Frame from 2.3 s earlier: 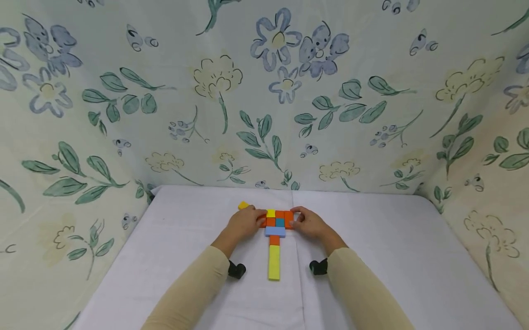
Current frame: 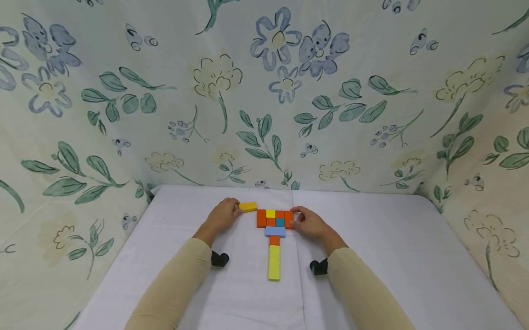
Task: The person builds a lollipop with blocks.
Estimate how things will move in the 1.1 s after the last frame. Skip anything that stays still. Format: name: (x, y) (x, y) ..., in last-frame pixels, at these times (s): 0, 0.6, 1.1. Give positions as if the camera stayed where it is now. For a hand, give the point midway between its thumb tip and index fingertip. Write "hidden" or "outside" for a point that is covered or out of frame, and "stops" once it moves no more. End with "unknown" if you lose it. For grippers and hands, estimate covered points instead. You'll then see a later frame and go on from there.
golden-yellow rectangular block: (248, 206) (274, 203) (276, 206)
left hand: (244, 208) (270, 205) (273, 205)

